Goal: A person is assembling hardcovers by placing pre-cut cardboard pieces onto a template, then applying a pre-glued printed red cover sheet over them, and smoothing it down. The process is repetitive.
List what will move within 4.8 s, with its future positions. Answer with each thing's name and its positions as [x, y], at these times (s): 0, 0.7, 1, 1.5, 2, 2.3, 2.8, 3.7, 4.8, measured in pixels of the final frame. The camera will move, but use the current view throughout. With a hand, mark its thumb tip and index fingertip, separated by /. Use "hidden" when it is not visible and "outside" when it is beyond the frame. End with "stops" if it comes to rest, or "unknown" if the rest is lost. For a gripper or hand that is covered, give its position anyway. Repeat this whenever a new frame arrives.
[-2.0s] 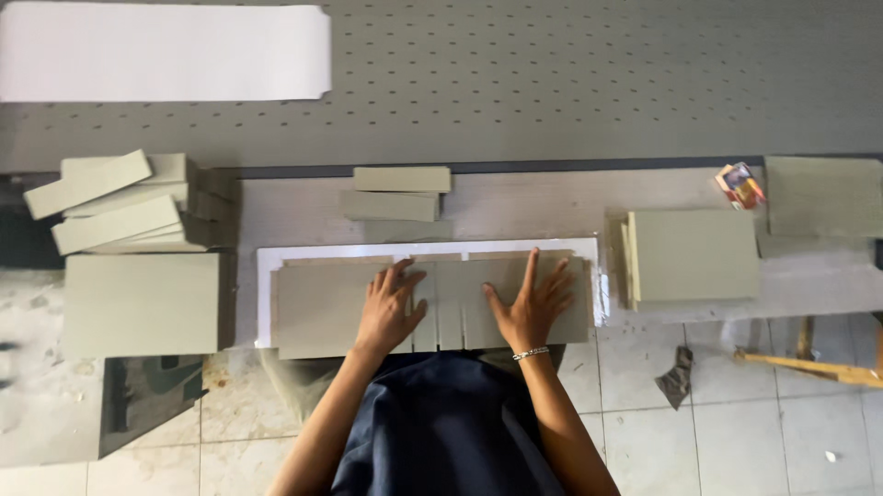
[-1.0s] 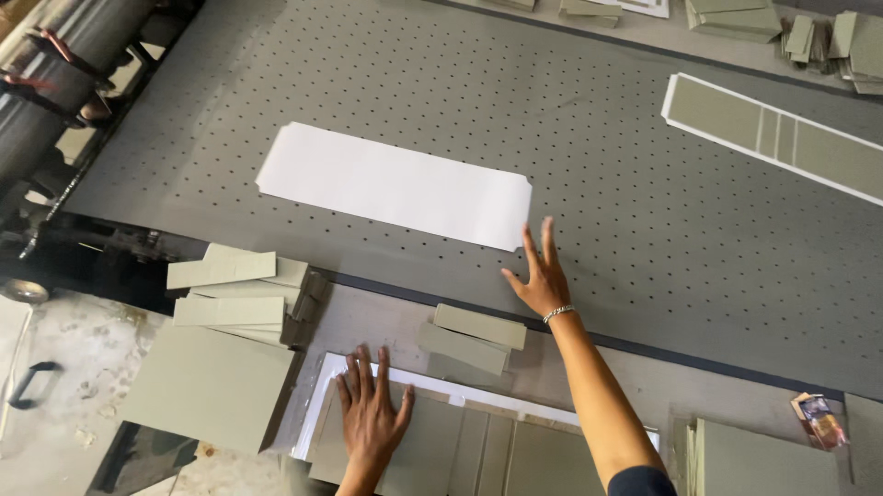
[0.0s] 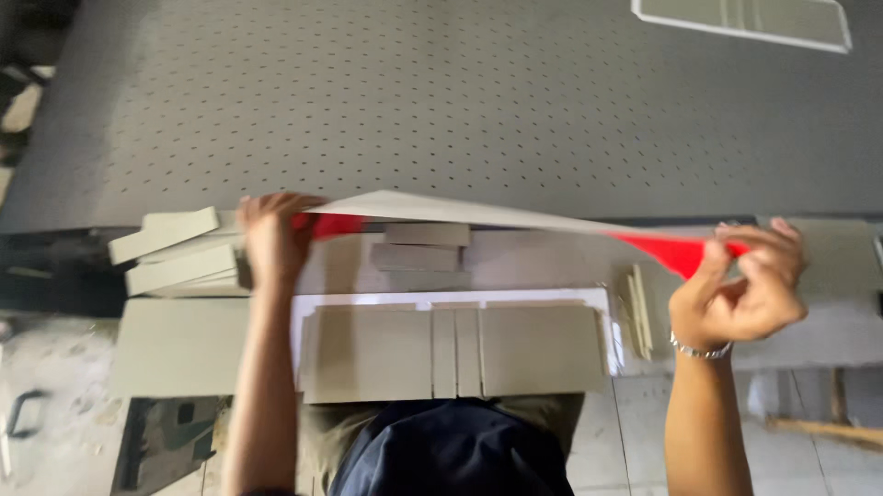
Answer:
red cover sheet with white back: [504, 220] [448, 359] [457, 353] [455, 352] [447, 358] [452, 359] [454, 358] [448, 350] [456, 351]
left hand: [318, 215]/[323, 203] [286, 340]/[295, 331] [279, 330]/[291, 318] [283, 331]/[289, 320] [283, 353]/[301, 327] [298, 342]/[311, 320] [302, 339]/[318, 321] [306, 337]/[313, 319] [360, 327]/[331, 298]
right hand: [726, 244]/[749, 267] [602, 334]/[596, 320] [598, 330]/[596, 317] [595, 329]/[593, 317] [588, 332]/[588, 321] [595, 328]/[599, 317] [601, 328]/[605, 318] [577, 328]/[588, 312] [553, 319]/[580, 287]

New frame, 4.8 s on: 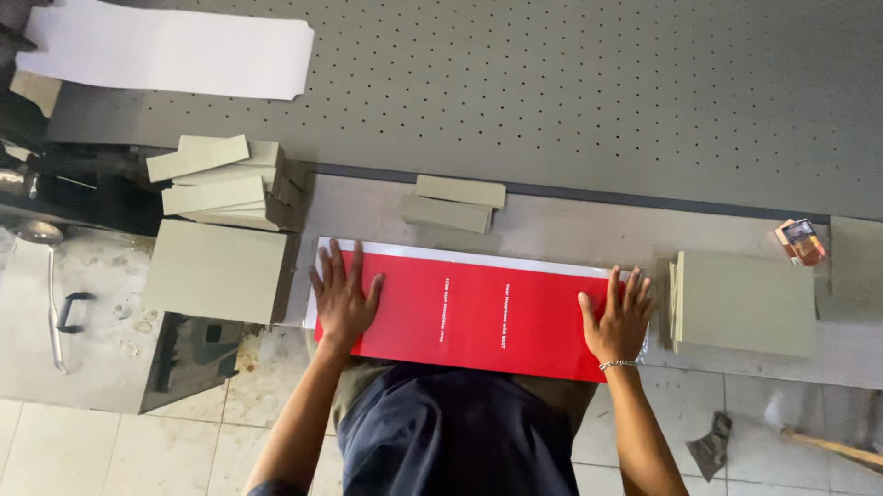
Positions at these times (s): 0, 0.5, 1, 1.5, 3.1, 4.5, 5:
red cover sheet with white back: [476, 314] [476, 311] [480, 276] [604, 141] [853, 105] [853, 105] hidden
large grey cardboard panel: hidden hidden hidden [510, 128] [848, 102] [848, 102] hidden
large grey cardboard panel: hidden hidden hidden [724, 149] outside hidden hidden
narrow grey cardboard strip: hidden hidden hidden [591, 140] [860, 109] hidden hidden
narrow grey cardboard strip: hidden hidden hidden [621, 143] outside hidden hidden
large grey cardboard panel: [746, 303] [746, 303] [746, 303] [746, 303] [744, 314] [565, 321] [581, 314]
left hand: [383, 276]/[357, 244] [458, 359]/[477, 348] [320, 275]/[322, 260] [458, 89]/[445, 90] [413, 300]/[397, 266] [393, 303]/[378, 270] [226, 326]/[242, 279]
right hand: [581, 296]/[616, 268] [496, 354]/[476, 331] [647, 314]/[646, 304] [830, 123]/[882, 119] [768, 381]/[746, 325] [580, 373]/[546, 328] [582, 370]/[558, 320]

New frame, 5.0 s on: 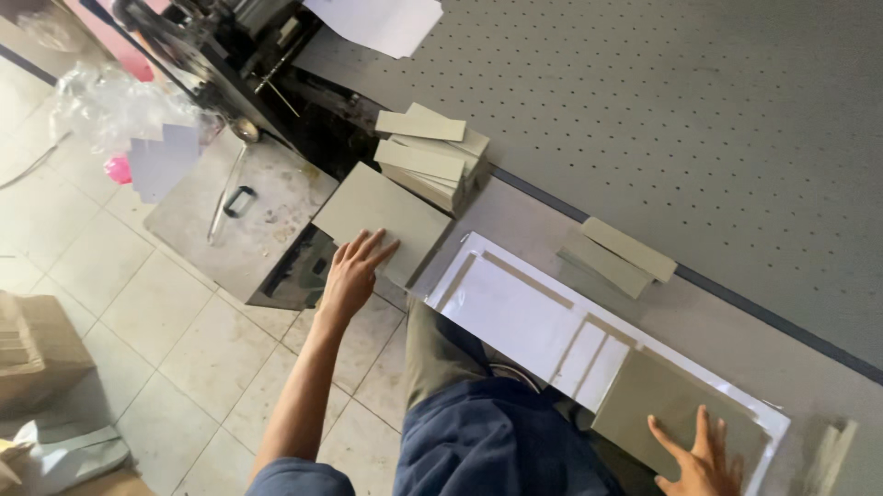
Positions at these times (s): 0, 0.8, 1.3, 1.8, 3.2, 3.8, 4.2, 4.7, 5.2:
large grey cardboard panel: [382, 223] [486, 308] [504, 321] [511, 322] stops
narrow grey cardboard strip: [607, 265] [607, 265] [607, 265] [607, 265] [599, 268] [566, 266] [575, 354] [571, 362] [568, 364]
narrow grey cardboard strip: [628, 249] [628, 249] [628, 249] [628, 249] [620, 250] [633, 251] [630, 368] [590, 379] [590, 378]
left hand: [364, 272]/[396, 240] [475, 355]/[500, 344] [493, 377]/[519, 362] [537, 366]/[542, 334] [561, 261]/[583, 251] [538, 287]/[558, 252] [564, 386]/[578, 353] [567, 385]/[579, 359] [573, 382]/[587, 346]
right hand: [657, 482]/[652, 418] [642, 473]/[642, 422] [631, 474]/[641, 420] [617, 413]/[650, 381] [634, 280]/[646, 263] [654, 284]/[665, 257] [611, 405]/[643, 377] [568, 406]/[595, 386] [592, 379]/[623, 352]

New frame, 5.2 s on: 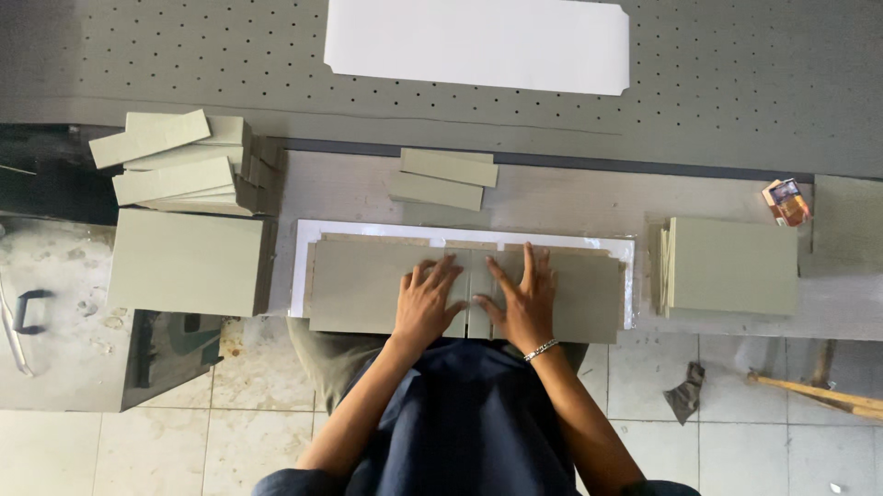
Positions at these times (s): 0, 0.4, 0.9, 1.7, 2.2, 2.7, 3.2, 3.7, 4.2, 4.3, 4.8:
red cover sheet with white back: [477, 44] [477, 44] [477, 44] outside [678, 125] [542, 231] [459, 302] [468, 294] stops
left hand: [463, 307]/[459, 270] [454, 288]/[455, 262] [450, 287]/[451, 258] [442, 291]/[443, 253] [503, 116]/[505, 110] [293, 171]/[290, 124] [278, 284]/[294, 270] [289, 267]/[297, 251] [292, 263]/[298, 251] [293, 262]/[297, 251] [297, 267]/[310, 253]
right hand: [474, 298]/[488, 259] [479, 292]/[494, 253] [596, 195]/[646, 163] [678, 132]/[689, 110] [765, 245]/[768, 249] [770, 256]/[782, 226] [615, 290]/[612, 274] [622, 283]/[618, 268] [620, 282]/[617, 267] stops

